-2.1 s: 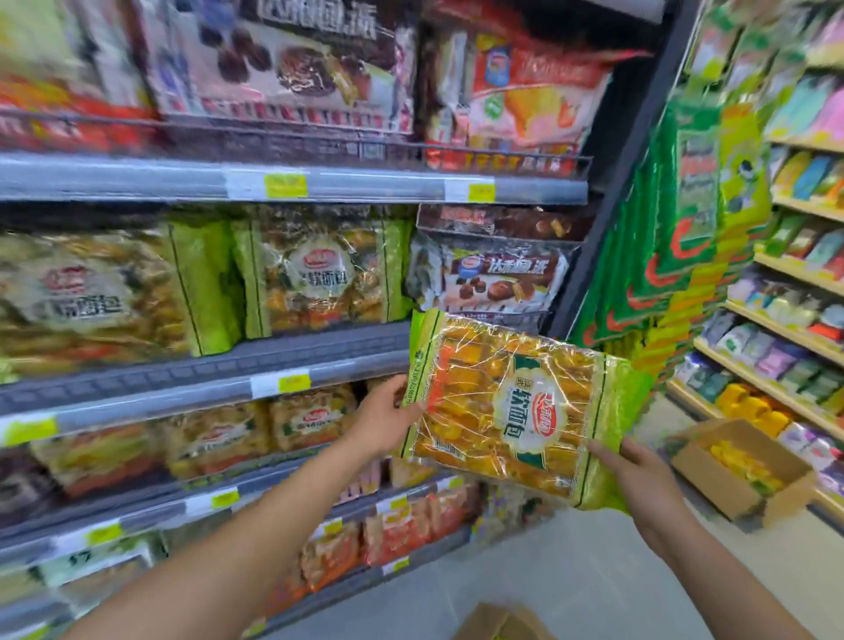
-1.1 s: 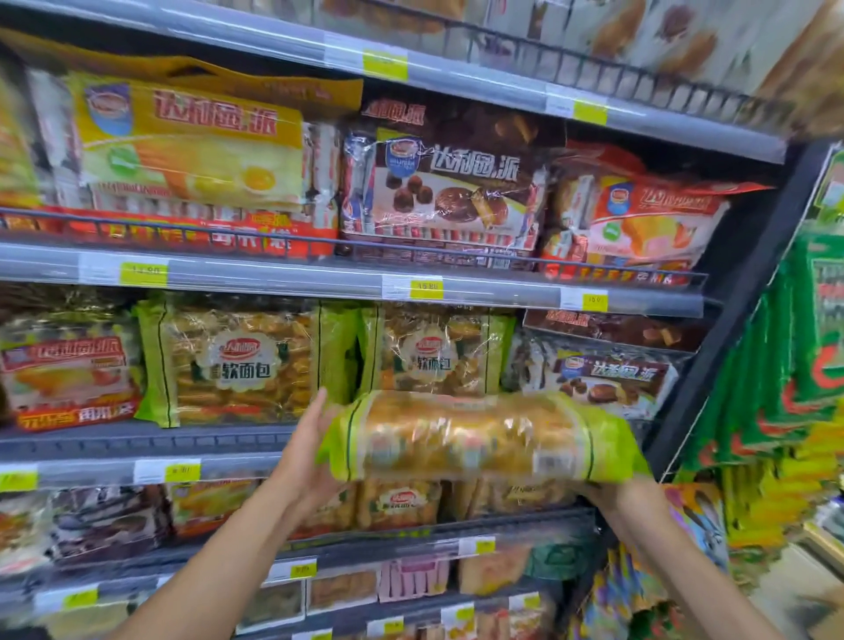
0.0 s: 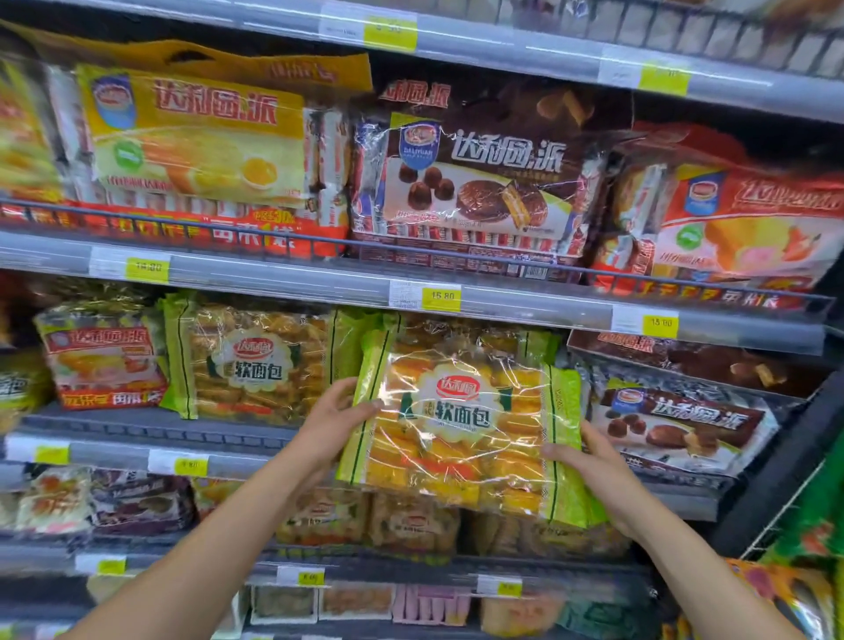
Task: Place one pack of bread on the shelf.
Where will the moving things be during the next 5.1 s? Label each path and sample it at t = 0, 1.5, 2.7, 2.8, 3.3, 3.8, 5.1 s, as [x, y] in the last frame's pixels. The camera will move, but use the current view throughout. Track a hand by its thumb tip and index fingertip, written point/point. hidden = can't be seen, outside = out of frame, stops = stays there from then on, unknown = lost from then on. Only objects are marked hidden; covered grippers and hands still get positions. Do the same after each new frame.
green-edged soft bread pack: [462, 425] [461, 389] [464, 383] [472, 382] stops
left hand: [387, 395]/[363, 368] [414, 434]/[419, 428] [410, 451]/[415, 425] [405, 463]/[411, 430] [441, 573]/[462, 534] outside outside
right hand: [539, 439]/[568, 404] [492, 449]/[503, 441] [494, 447]/[500, 429] [498, 461]/[505, 436] [580, 633]/[598, 596] outside outside

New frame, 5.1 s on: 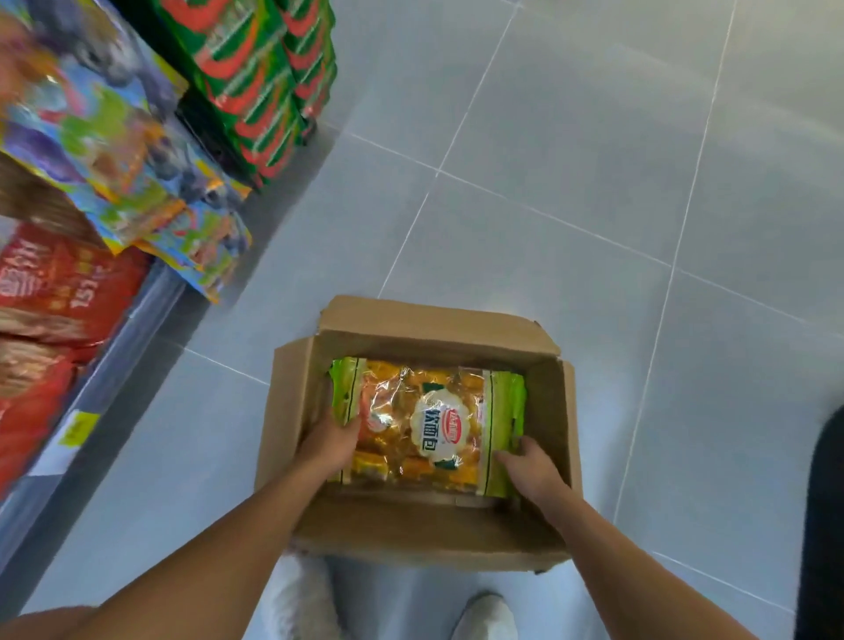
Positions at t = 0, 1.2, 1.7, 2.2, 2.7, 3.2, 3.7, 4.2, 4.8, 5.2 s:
green-edged soft bread pack: [425, 426] [464, 414] hidden hidden hidden hidden hidden hidden hidden hidden
left hand: [361, 411]/[336, 397] [248, 386]/[243, 373] unknown
right hand: [496, 452]/[506, 443] [705, 488]/[663, 432] unknown

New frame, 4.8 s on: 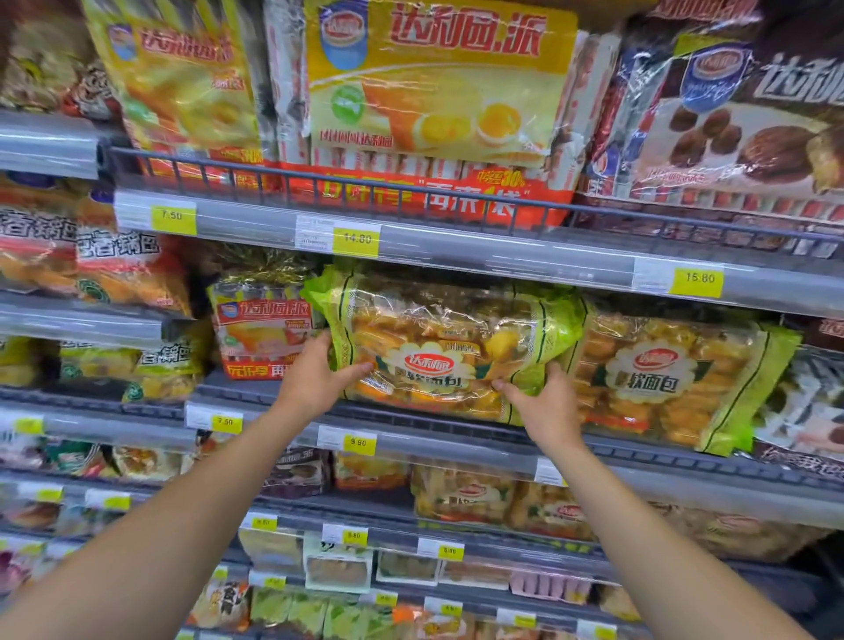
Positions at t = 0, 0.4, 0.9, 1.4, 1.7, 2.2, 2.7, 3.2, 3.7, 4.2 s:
green-edged soft bread pack: [442, 346] [441, 363] [442, 372] [438, 360] [441, 358] [442, 367] [441, 354] [437, 359] [442, 352] [435, 357]
left hand: [375, 360]/[324, 325] [367, 382]/[330, 388] [354, 379]/[331, 402] [365, 407]/[364, 402] [369, 392]/[366, 387] [380, 388]/[366, 387] [391, 332]/[357, 332] [384, 399]/[379, 346] [398, 384]/[396, 325] [387, 403]/[377, 340]
right hand: [493, 375]/[539, 364] [488, 397]/[519, 429] [504, 415]/[527, 434] [498, 408]/[512, 408] [494, 405]/[512, 401] [490, 410]/[515, 449] [489, 352]/[513, 359] [471, 423]/[487, 377] [467, 400]/[483, 357] [474, 420]/[491, 362]

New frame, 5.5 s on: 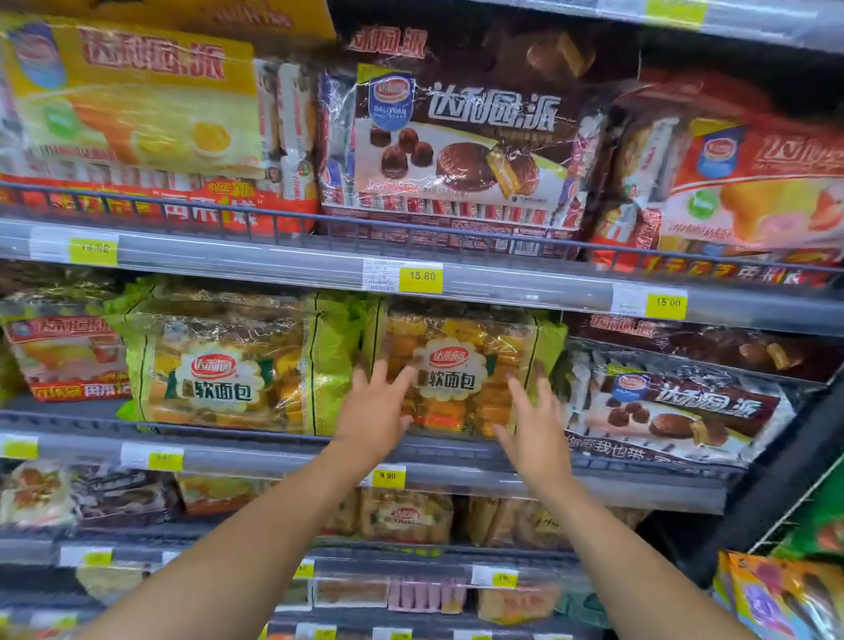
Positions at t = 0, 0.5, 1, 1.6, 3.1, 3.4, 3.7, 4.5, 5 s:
left hand: [409, 415]/[412, 369] [411, 401]/[421, 350] [388, 416]/[395, 370] [203, 402]/[118, 350] [251, 555]/[247, 523] [279, 546]/[276, 495] [309, 528]/[292, 483] [333, 516]/[316, 475] [379, 552]/[385, 515]
right hand: [496, 425]/[509, 374] [494, 408]/[505, 353] [489, 414]/[507, 371] [286, 427]/[292, 365] [384, 541]/[390, 521] [376, 553]/[381, 524] [392, 534]/[405, 509] [378, 546]/[400, 506] [397, 550]/[425, 517]

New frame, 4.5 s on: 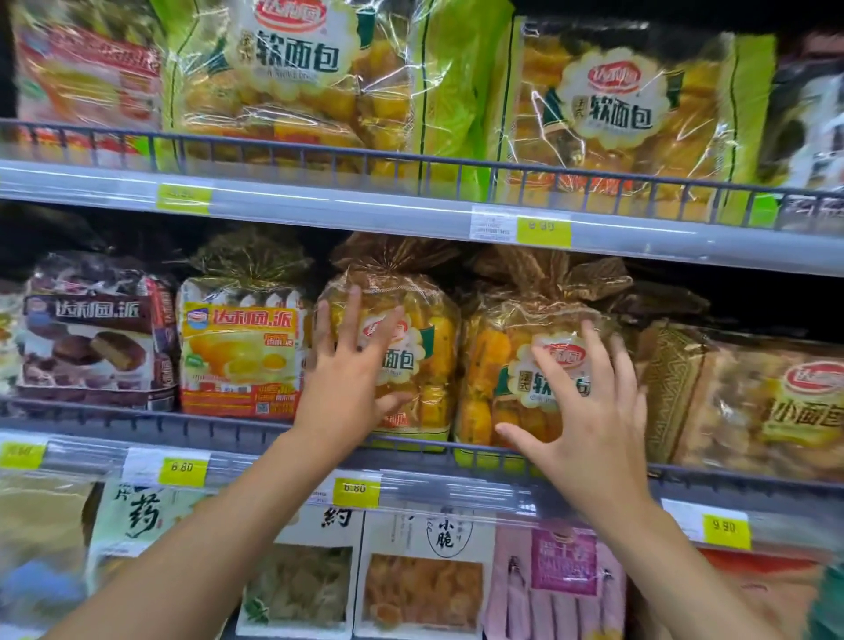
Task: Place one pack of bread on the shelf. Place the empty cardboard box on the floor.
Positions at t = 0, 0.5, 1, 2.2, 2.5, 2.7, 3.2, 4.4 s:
left hand: [415, 393]/[396, 304] [497, 454]/[516, 352] [488, 414]/[516, 344] [387, 412]/[379, 314] [377, 411]/[374, 315] [352, 400]/[371, 318] [478, 400]/[487, 260] unknown
right hand: [500, 428]/[538, 346] [535, 435]/[593, 338] [537, 421]/[582, 333] [500, 418]/[562, 335] [514, 422]/[564, 342] [544, 416]/[571, 349] outside/[831, 270] unknown

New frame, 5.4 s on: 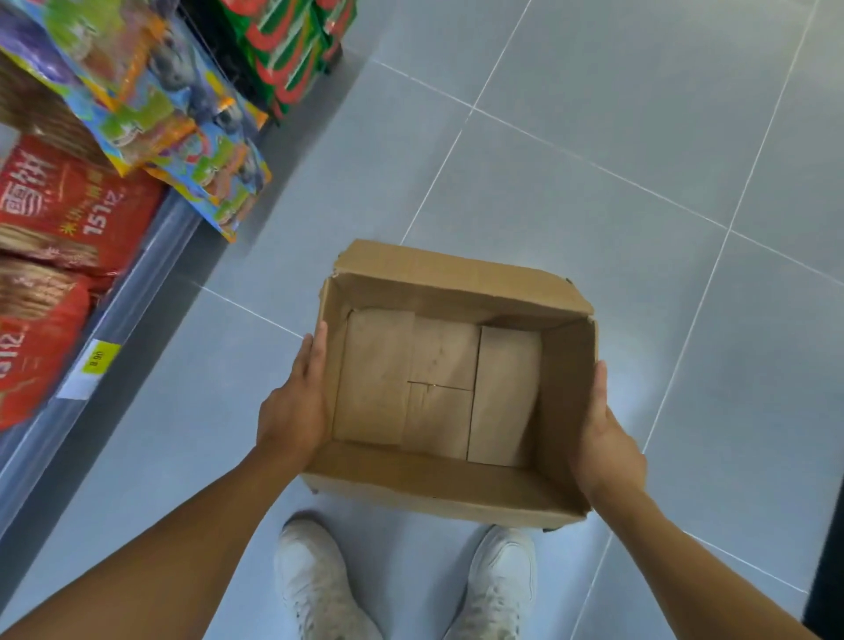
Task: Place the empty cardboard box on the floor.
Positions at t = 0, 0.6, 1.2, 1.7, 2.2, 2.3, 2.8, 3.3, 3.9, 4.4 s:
open cardboard box: [451, 389] [434, 487] hidden hidden hidden hidden hidden hidden hidden hidden
left hand: [318, 400]/[316, 330] [183, 401]/[161, 266] unknown
right hand: [579, 432]/[606, 364] [697, 455]/[772, 331] unknown

